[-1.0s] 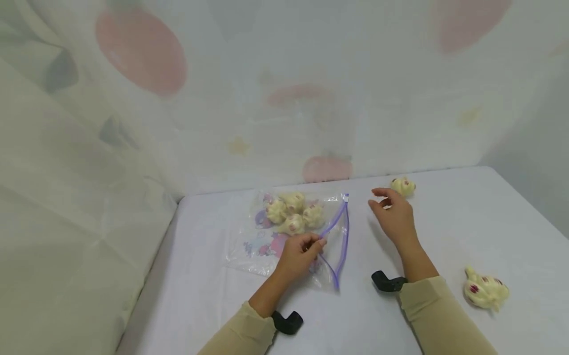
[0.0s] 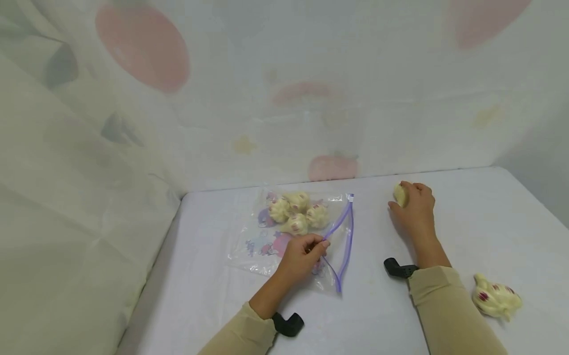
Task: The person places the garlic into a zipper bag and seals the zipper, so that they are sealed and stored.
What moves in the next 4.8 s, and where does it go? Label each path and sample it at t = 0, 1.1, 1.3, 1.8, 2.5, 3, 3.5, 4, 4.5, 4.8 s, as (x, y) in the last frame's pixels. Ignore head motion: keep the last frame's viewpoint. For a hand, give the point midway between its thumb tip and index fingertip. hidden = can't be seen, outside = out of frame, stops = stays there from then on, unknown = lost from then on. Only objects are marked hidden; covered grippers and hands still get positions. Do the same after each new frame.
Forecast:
garlic bulb with purple marks: (401, 194) (393, 201) (390, 201) (386, 203) (384, 205) (386, 202) (384, 201) stops
right hand: (393, 193) (389, 196) (387, 195) (381, 201) (373, 203) (375, 196) stops

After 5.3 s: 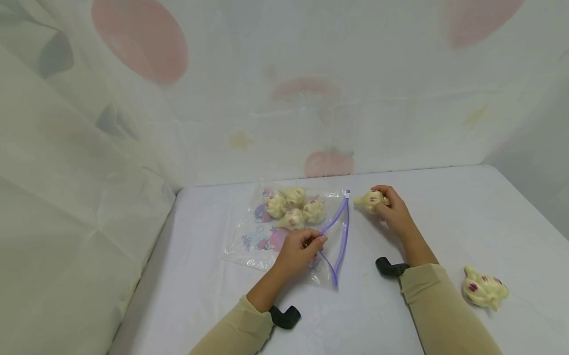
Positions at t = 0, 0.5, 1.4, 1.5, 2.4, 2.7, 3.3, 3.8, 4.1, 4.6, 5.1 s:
garlic bulb with purple marks: (373, 201) (374, 199) (348, 225) (345, 227) (313, 222) (306, 218) (307, 223) stops
garlic bulb with purple marks: (484, 289) (484, 289) (484, 289) (484, 289) (484, 289) (484, 289) (484, 289) (484, 289) (484, 289) (484, 289) (465, 263)
right hand: (369, 198) (370, 196) (347, 222) (342, 226) (321, 239) (319, 244) (321, 246) (374, 240) (433, 246) (442, 267) (444, 248)

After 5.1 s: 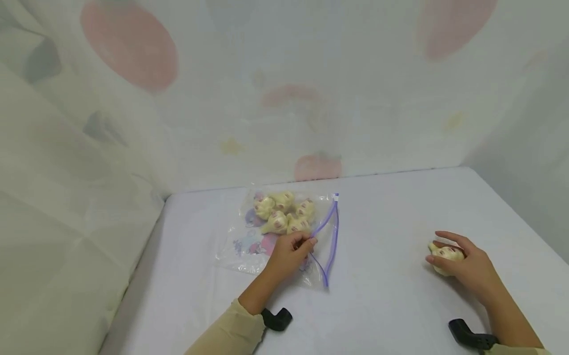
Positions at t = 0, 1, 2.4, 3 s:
garlic bulb with purple marks: (447, 258) (440, 245) (435, 241) (427, 242)

